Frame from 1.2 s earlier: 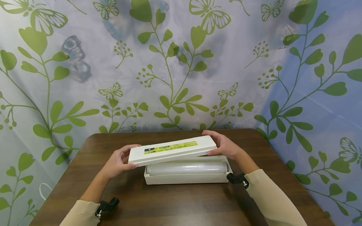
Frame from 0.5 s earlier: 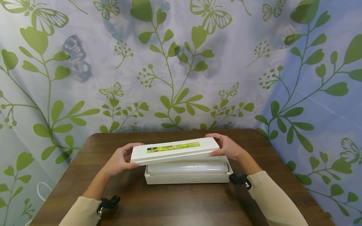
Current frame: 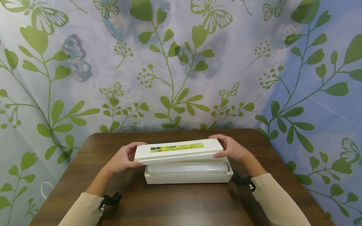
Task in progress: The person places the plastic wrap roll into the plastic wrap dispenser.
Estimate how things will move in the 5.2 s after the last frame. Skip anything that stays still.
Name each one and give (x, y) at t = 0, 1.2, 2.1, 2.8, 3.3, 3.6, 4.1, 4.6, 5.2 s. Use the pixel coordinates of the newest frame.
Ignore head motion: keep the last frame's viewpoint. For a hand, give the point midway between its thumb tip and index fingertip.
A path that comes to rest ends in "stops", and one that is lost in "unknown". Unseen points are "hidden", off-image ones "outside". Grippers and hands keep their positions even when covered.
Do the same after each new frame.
white dispenser lid with green label: (179, 150) (191, 158) (185, 153) (186, 153) (187, 154) (186, 155) (187, 157) (188, 160) (188, 161)
left hand: (146, 154) (155, 162) (152, 155) (153, 154) (154, 155) (154, 156) (153, 159) (154, 164) (154, 165)
right hand: (214, 148) (227, 156) (220, 155) (220, 155) (221, 156) (221, 157) (222, 158) (224, 160) (224, 161)

